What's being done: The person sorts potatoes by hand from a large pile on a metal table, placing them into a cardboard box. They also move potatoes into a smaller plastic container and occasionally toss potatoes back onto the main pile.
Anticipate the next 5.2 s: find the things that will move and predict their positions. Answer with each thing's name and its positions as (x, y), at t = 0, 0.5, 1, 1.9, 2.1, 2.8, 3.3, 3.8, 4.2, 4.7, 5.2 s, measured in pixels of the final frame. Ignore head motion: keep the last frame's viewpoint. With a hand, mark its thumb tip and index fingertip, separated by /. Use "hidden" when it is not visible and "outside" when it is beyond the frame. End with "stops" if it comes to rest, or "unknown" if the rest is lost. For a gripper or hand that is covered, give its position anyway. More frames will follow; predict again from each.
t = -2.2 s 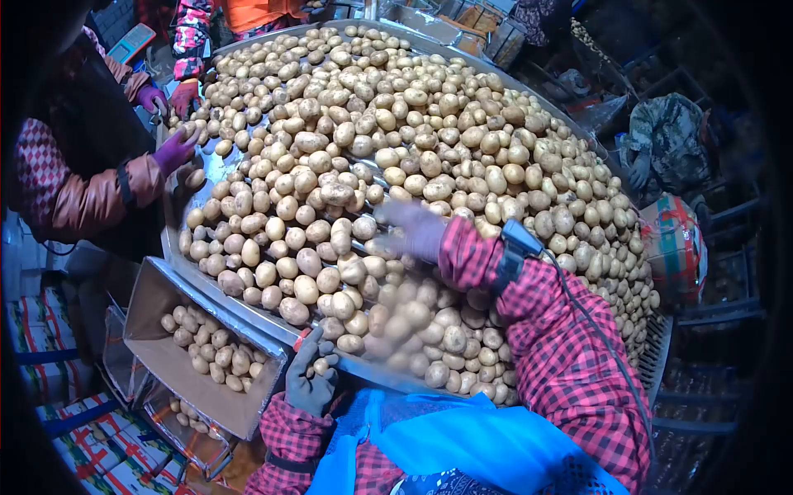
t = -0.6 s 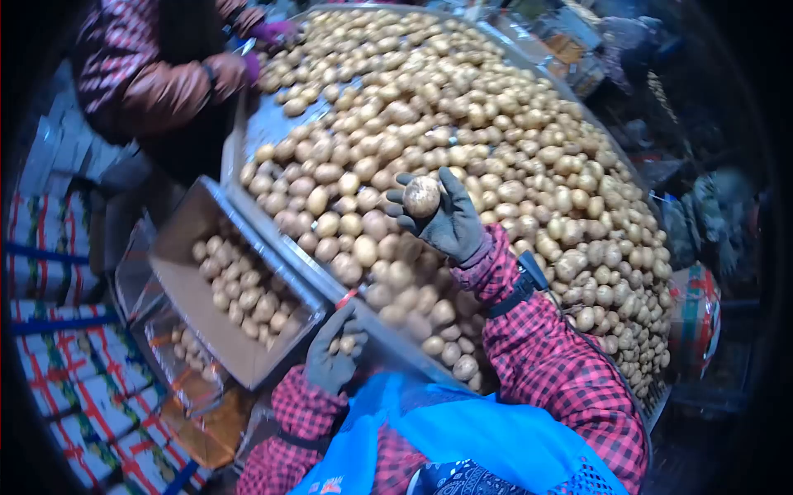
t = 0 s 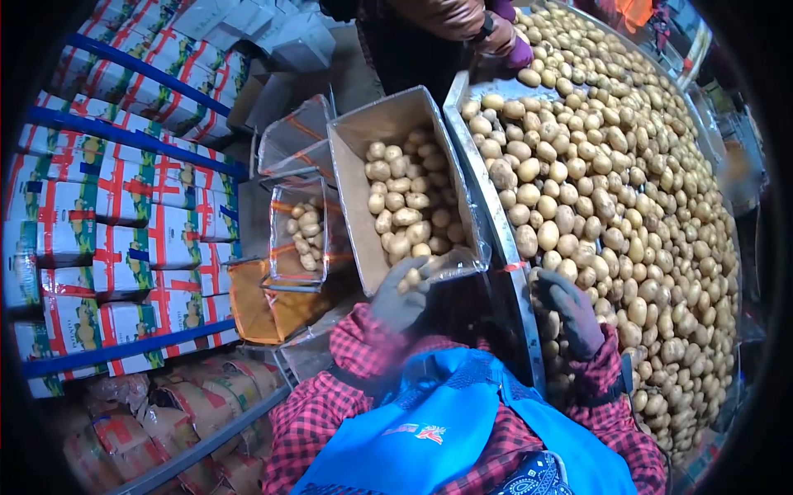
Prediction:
handful of small potatoes: hidden hidden hidden hidden hidden hidden hidden (504, 315) (499, 314) (493, 320) (486, 338)
left hand: (407, 263)/(423, 258) (369, 212)/(388, 200) (528, 300)/(540, 297) (519, 286)/(534, 281) (524, 289)/(538, 286) (486, 283)/(504, 276) (489, 281)/(509, 272) (503, 311)/(520, 290) (501, 302)/(515, 289) (495, 301)/(513, 300) (488, 320)/(505, 304)
right hand: (556, 288)/(541, 276) (585, 323)/(586, 302) (558, 282)/(582, 245) (652, 326)/(669, 308) (586, 269)/(588, 250) (532, 237)/(535, 237) (523, 289)/(527, 263) (562, 279)/(588, 248) (648, 281)/(664, 269) (622, 251)/(627, 246) (623, 236)/(627, 231)

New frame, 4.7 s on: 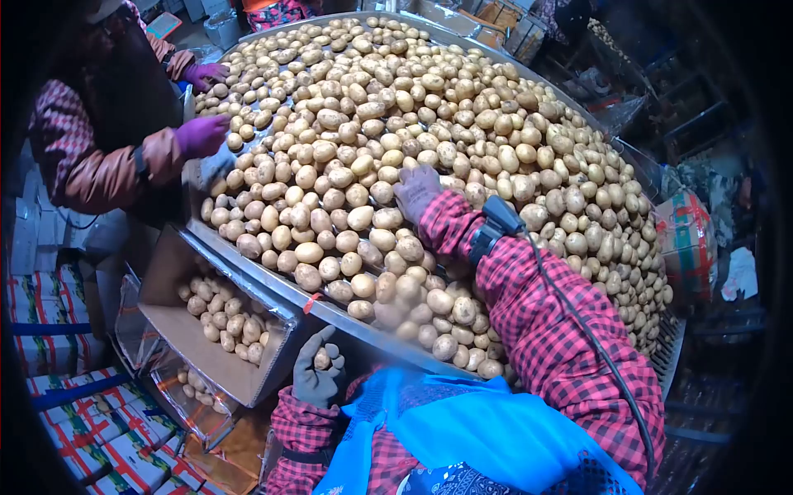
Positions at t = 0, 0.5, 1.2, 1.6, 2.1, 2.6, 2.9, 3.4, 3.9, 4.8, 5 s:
handful of small potatoes: (326, 358) (332, 375) (337, 358) (352, 352) (348, 360) (363, 356) (385, 371) (359, 364) (338, 361) (349, 359) (347, 367)
left hand: (312, 344)/(329, 330) (318, 363)/(324, 339) (316, 344)/(338, 332) (339, 353)/(342, 322) (326, 354)/(341, 330) (338, 328)/(361, 321) (371, 342)/(397, 340) (347, 341)/(366, 336) (317, 343)/(333, 327) (329, 343)/(346, 326) (328, 352)/(348, 334)
right hand: (401, 200)/(403, 191) (395, 187)/(396, 179) (350, 229)/(358, 190) (396, 184)/(388, 171) (393, 175)/(388, 163) (371, 286)/(355, 259) (415, 165)/(440, 142) (460, 144)/(460, 137) (459, 140)/(461, 135) (462, 156)/(460, 153) (456, 162)/(451, 156)

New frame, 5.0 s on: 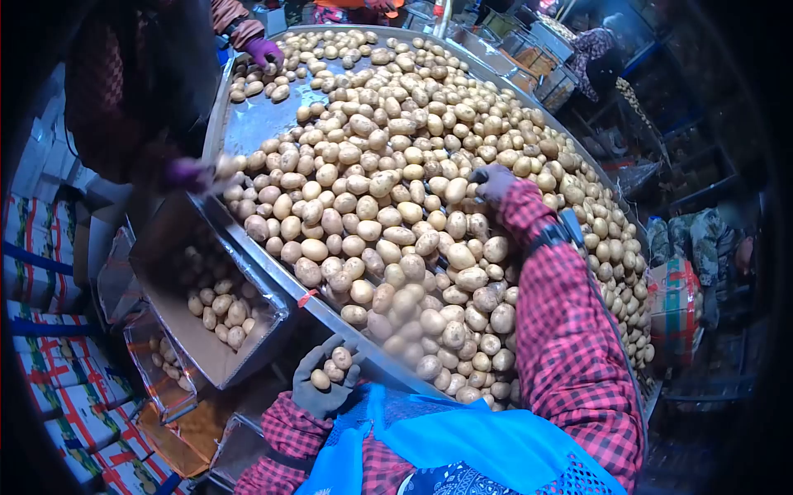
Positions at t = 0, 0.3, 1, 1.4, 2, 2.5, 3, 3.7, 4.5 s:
handful of small potatoes: (332, 368) (347, 360) (230, 378) hidden hidden hidden hidden hidden hidden
large oblong potato: hidden hidden hidden hidden hidden hidden hidden (344, 342) (338, 362)
left hand: (316, 349)/(340, 335) (330, 342)/(357, 330) (202, 365)/(214, 353) (161, 337)/(175, 321) (291, 312)/(316, 303) (322, 310)/(346, 302) (317, 314)/(340, 304) (319, 319)/(357, 319) (318, 325)/(356, 318)
right hand: (473, 193)/(470, 185) (377, 319)/(361, 300) (366, 337)/(353, 320) (382, 333)/(372, 316) (456, 278)/(485, 256) (364, 258)/(367, 222) (471, 225)/(489, 205) (441, 218)/(456, 188) (407, 258)/(374, 242)

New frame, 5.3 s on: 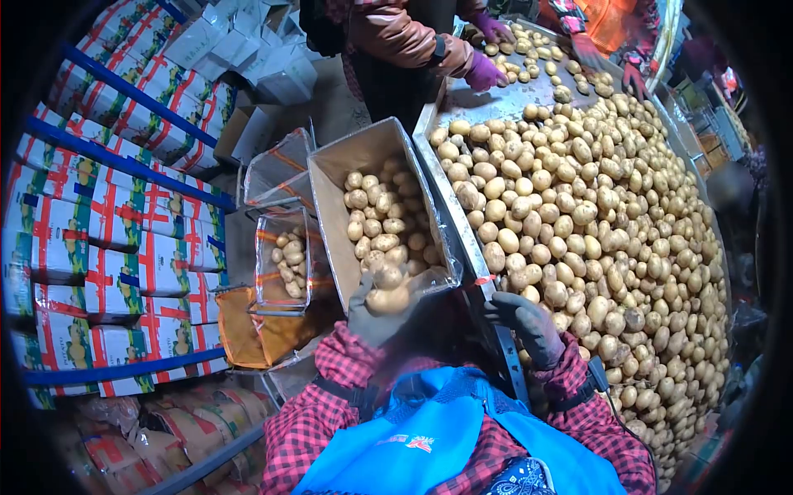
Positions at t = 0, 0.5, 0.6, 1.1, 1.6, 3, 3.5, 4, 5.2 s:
large oblong potato: (388, 298) (331, 292) (301, 276) hidden hidden hidden hidden hidden hidden
dirt-spotted potato: (388, 275) (324, 271) (291, 258) hidden hidden hidden hidden hidden hidden
handful of small potatoes: hidden hidden hidden hidden hidden hidden hidden (492, 334) (504, 323)
left hand: (371, 274)/(396, 261) (308, 274)/(321, 267) (282, 265)/(291, 255) (394, 252)/(420, 249) (504, 285)/(523, 287) (491, 293)/(510, 296) (485, 293)/(505, 296) (500, 316)/(515, 307) (513, 299)/(532, 304)
right hand: (524, 311)/(497, 297) (511, 302)/(489, 291) (509, 303)/(488, 292) (610, 308)/(631, 285) (603, 211)/(621, 201) (595, 262)/(606, 246) (628, 258)/(636, 242) (600, 292)/(603, 277) (640, 291)/(648, 281)

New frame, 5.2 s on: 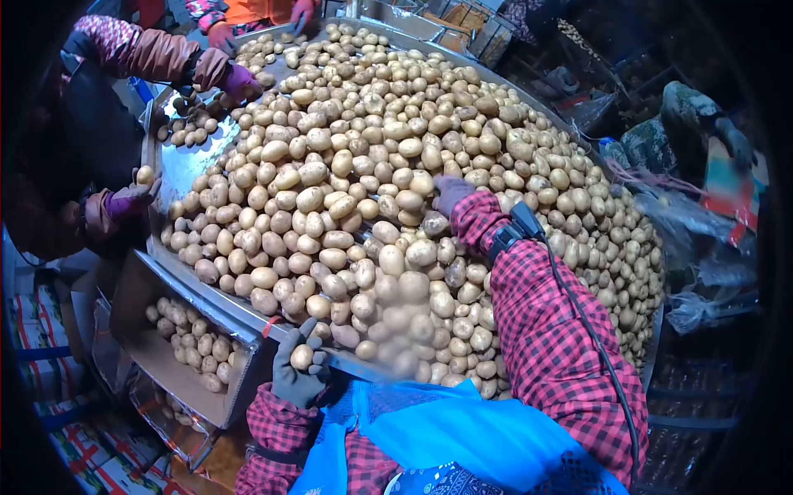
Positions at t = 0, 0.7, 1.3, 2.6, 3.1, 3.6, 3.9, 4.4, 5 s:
handful of small potatoes: (301, 356) (305, 378) (311, 379) (318, 373) (288, 377) (264, 379) (99, 378) hidden hidden
smooth yellow potato: hidden hidden hidden (338, 301) (334, 359) (360, 305) (361, 313) hidden hidden
left hand: (290, 332)/(312, 320) (297, 363)/(304, 329) (305, 368)/(304, 319) (312, 369)/(315, 321) (364, 366)/(347, 322) (248, 375)/(251, 355) (111, 387)/(115, 382) (260, 327)/(240, 305) (282, 316)/(255, 289)
right hand: (431, 201)/(435, 185) (418, 198)/(418, 189) (333, 333)/(322, 317) (345, 303)/(328, 286) (342, 385)/(319, 342) (363, 297)/(349, 294) (363, 311)/(351, 305) (373, 299)/(369, 251) (247, 182)/(256, 143)

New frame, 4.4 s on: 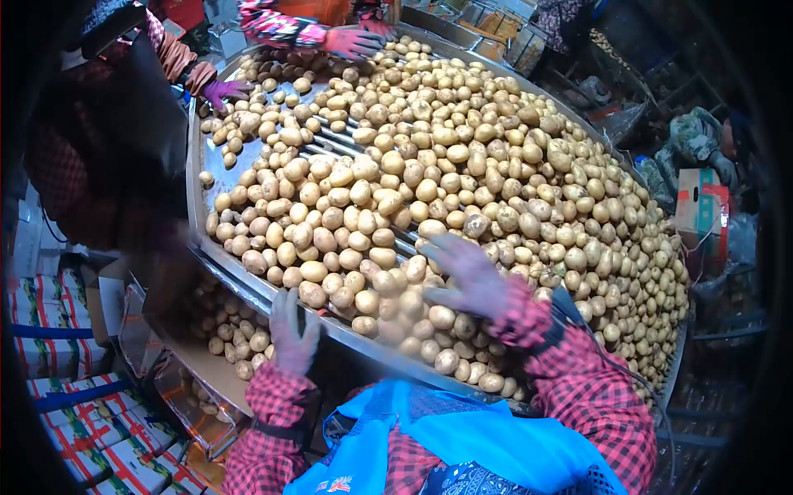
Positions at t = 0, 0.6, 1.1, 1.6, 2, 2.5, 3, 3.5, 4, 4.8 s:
left hand: (308, 319)/(290, 296) (330, 309)/(306, 281) stops
right hand: (426, 294)/(425, 248) (301, 178)/(311, 141) (289, 170)/(291, 141) (373, 156)/(396, 128) (306, 282)/(293, 250) (394, 157)/(411, 129) (357, 120)/(378, 98) (331, 279)/(317, 238) (370, 158)/(381, 139) (321, 141)/(332, 135)

